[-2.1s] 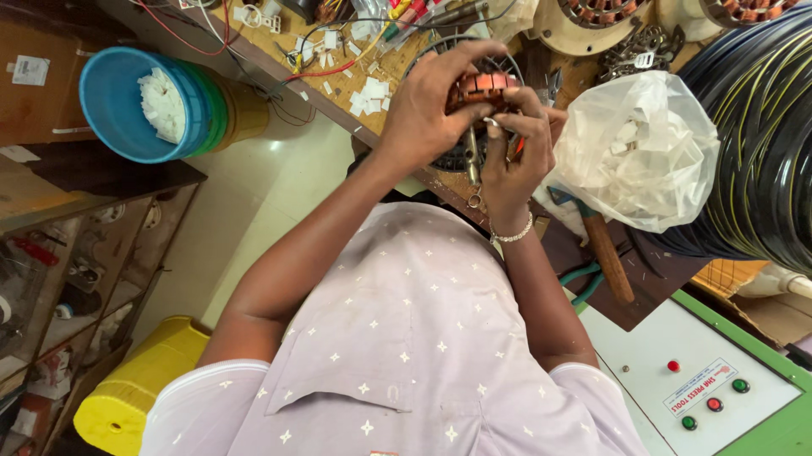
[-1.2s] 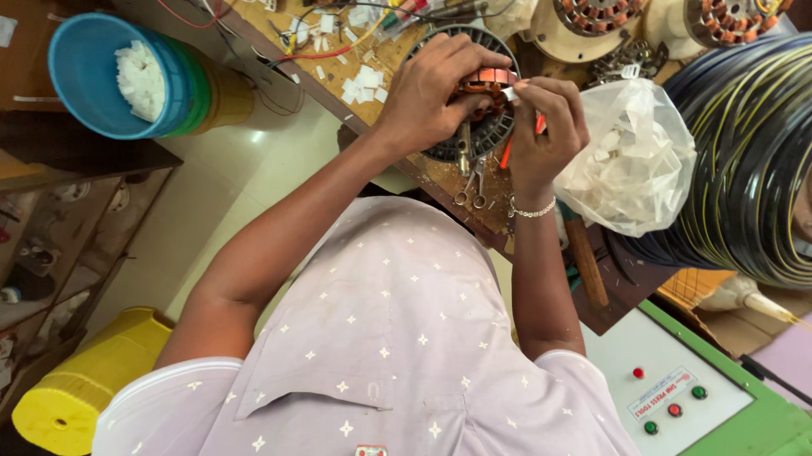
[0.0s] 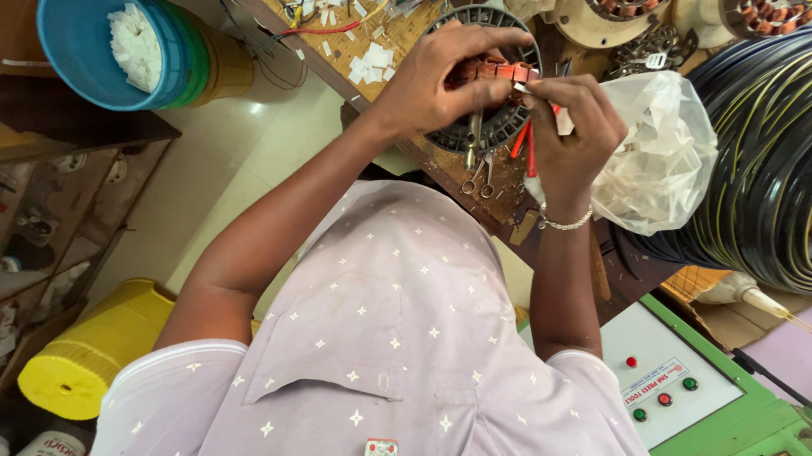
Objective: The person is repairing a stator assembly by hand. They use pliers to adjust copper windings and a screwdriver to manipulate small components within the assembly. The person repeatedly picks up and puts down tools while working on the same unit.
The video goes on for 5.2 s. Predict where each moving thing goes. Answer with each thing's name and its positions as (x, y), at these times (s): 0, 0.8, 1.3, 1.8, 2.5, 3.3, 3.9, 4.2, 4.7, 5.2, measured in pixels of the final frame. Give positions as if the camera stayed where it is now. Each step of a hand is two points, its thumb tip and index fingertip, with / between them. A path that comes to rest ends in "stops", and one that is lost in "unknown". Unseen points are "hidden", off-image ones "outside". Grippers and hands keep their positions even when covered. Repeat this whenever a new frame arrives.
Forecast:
copper-wound stator with shaft: (488, 73) (491, 83) (483, 86) (490, 84) (501, 88) (502, 88) (495, 84) (493, 87) (493, 92) (482, 94)
small folded white insulation piece: (521, 87) (521, 95) (518, 93) (513, 94) (515, 95) (522, 98) (497, 93) (495, 97) (497, 100) hidden
left hand: (505, 95)/(520, 43) (474, 102)/(508, 70) (473, 110)/(486, 109) (494, 95)/(507, 59) (507, 100)/(515, 70) (500, 126)/(507, 38) (494, 100)/(488, 41) (493, 104)/(490, 43) (497, 105)/(490, 60) (496, 131)/(492, 80)
right hand: (528, 88)/(535, 83) (529, 100)/(538, 92) (526, 100)/(534, 88) (525, 102)/(526, 98) (521, 105)/(522, 103) (504, 111)/(537, 64) (491, 94)/(516, 59) (496, 99)/(513, 62) (499, 94)/(514, 67) (488, 123)/(517, 84)

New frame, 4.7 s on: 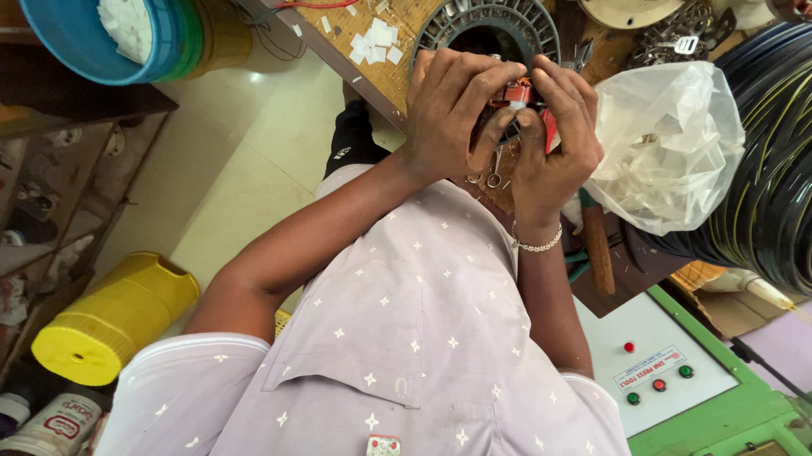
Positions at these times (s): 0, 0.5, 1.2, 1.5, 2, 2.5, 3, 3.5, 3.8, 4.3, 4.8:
copper-wound stator with shaft: (510, 92) (498, 94) (502, 92) (512, 98) (532, 96) (507, 84) (495, 71) (508, 90) (516, 101) stops
green-handled screwdriver: hidden hidden hidden hidden hidden hidden hidden hidden hidden (542, 107) (563, 238)
left hand: (517, 111)/(514, 63) (513, 137)/(514, 84) (519, 136)/(516, 94) (500, 121)/(523, 87) (523, 114)/(559, 73) (484, 114)/(508, 92) (452, 112)/(486, 96) unknown
right hand: (520, 99)/(537, 71) (506, 129)/(538, 88) (518, 123)/(533, 94) (511, 152)/(557, 89) (515, 141)/(556, 111) (520, 127)/(541, 107) (518, 121)/(533, 93) (533, 144)/(529, 132) (516, 134)/(519, 111) (530, 149)/(539, 124) (609, 246)/(595, 227)

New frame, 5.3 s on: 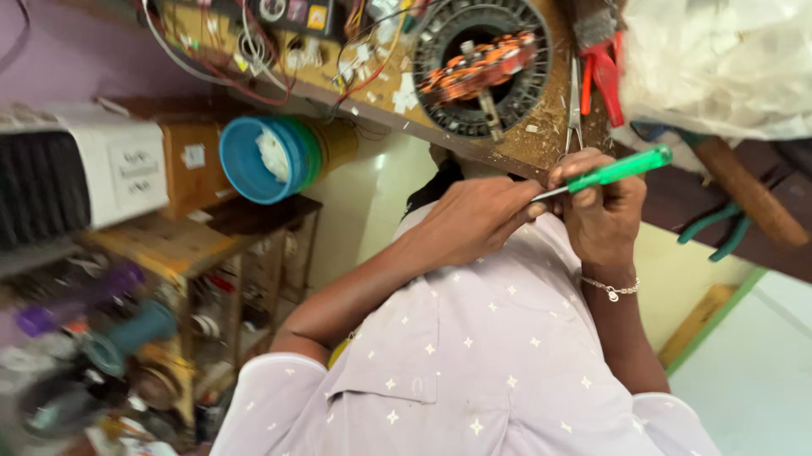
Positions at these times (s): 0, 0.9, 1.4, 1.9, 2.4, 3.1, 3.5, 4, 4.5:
copper-wound stator with shaft: (478, 70) (469, 18) (471, 12) (466, 10) (464, 9) (465, 17) (465, 14) (469, 18) (465, 27)
green-handled screwdriver: (604, 175) outside outside (556, 6) outside outside outside outside (553, 19)
left hand: (533, 212)/(538, 198) (449, 48)/(439, 2) (445, 42)/outside (450, 41)/outside (448, 41)/outside (451, 41)/outside (454, 40)/outside (454, 48)/(435, 3) (454, 49)/outside
right hand: (595, 188)/(580, 167) outside outside outside outside outside (465, 10)/outside outside (503, 8)/(505, 5)

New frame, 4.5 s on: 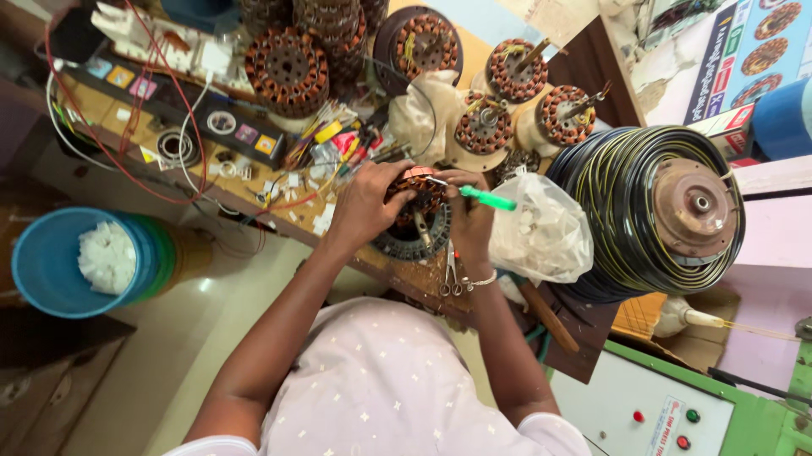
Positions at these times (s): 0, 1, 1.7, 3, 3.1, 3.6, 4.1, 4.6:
copper-wound stator with shaft: (415, 184) (420, 205) (423, 218) (432, 214) (434, 210) (435, 228) (437, 230) (408, 217)
left hand: (413, 195)/(408, 161) (423, 217)/(421, 194) (418, 229)/(426, 201) (436, 229)/(447, 196) (439, 221)/(446, 193) (436, 231)/(453, 207) (431, 233)/(452, 216) (398, 230)/(395, 192)
right hand: (450, 181)/(450, 180) (472, 220)/(465, 223) (433, 227)/(442, 201) (446, 239)/(454, 216) (450, 233)/(454, 210) (448, 237)/(453, 231) (450, 240)/(453, 243) (503, 217)/(503, 210)

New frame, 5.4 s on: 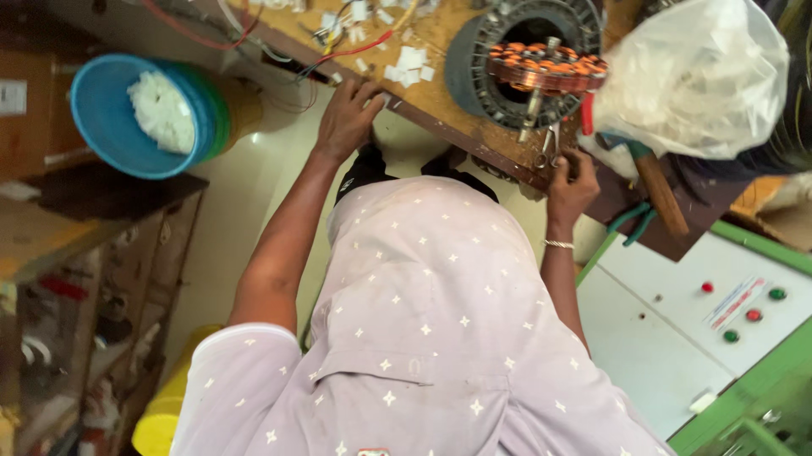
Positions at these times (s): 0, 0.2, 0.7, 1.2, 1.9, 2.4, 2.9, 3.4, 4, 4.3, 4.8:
metal scissors: (551, 143) (558, 140) (535, 179) (592, 233) (565, 202) (561, 198) (617, 195) (605, 190) (573, 171) (566, 169) (573, 199)
small white insulation paper square: hidden hidden (427, 62) (586, 151) (568, 134) (559, 129) (592, 109) (589, 109) (576, 112) (571, 105) (533, 82)
left hand: (376, 111)/(386, 95) (378, 111)/(379, 101) (419, 65)/(421, 57) (579, 141)/(583, 133) (570, 122)/(562, 121) (561, 116)/(555, 117) (583, 110)/(586, 104) (584, 107)/(593, 88) (575, 101)/(575, 94) (578, 90)/(569, 91) (522, 88)/(521, 82)
right hand: (563, 147)/(570, 137) (545, 156)/(570, 141) (523, 187)/(561, 159) (529, 260)/(530, 220) (507, 258)/(502, 220) (507, 257)/(500, 229) (528, 243)/(531, 210) (507, 248)/(519, 188) (502, 246)/(502, 206) (500, 236)/(501, 209) (538, 197)/(567, 179)

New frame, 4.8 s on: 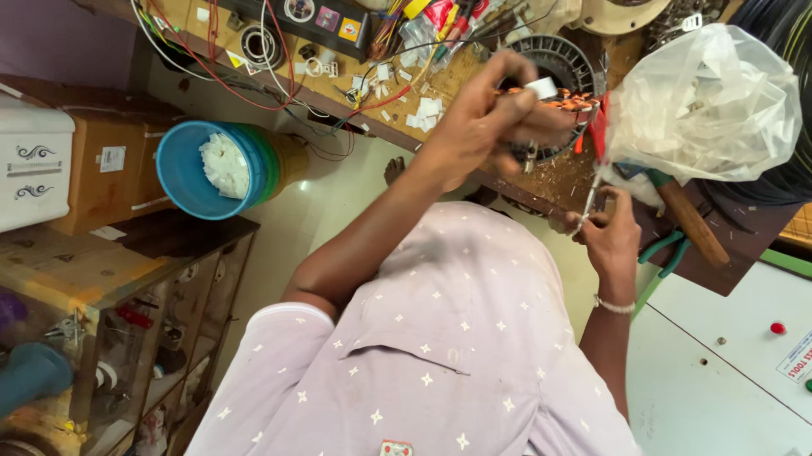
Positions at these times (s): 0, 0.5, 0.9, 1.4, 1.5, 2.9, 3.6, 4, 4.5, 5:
metal scissors: (590, 198) (534, 209) (534, 209) (534, 209) (534, 209) hidden hidden hidden hidden hidden
small white insulation paper square: (540, 89) (501, 168) (528, 168) (530, 170) (534, 175) (523, 164) (549, 161) (536, 168) (529, 194) (534, 187)
left hand: (531, 94)/(531, 90) (491, 167)/(494, 156) (516, 172)/(515, 163) (522, 173)/(526, 167) (522, 188)/(531, 168) (517, 169)/(512, 164) (537, 178)/(533, 167) (521, 171)/(533, 164) (519, 190)/(516, 188) (526, 187)/(514, 187)
right hand: (565, 206)/(594, 189) (586, 170)/(590, 159) (532, 173)/(539, 157) (542, 179)/(546, 169) (551, 173)/(560, 164) (535, 170)/(542, 159) (548, 161)/(558, 151) (542, 169)/(551, 158) (530, 199)/(541, 188) (538, 192)/(546, 179)

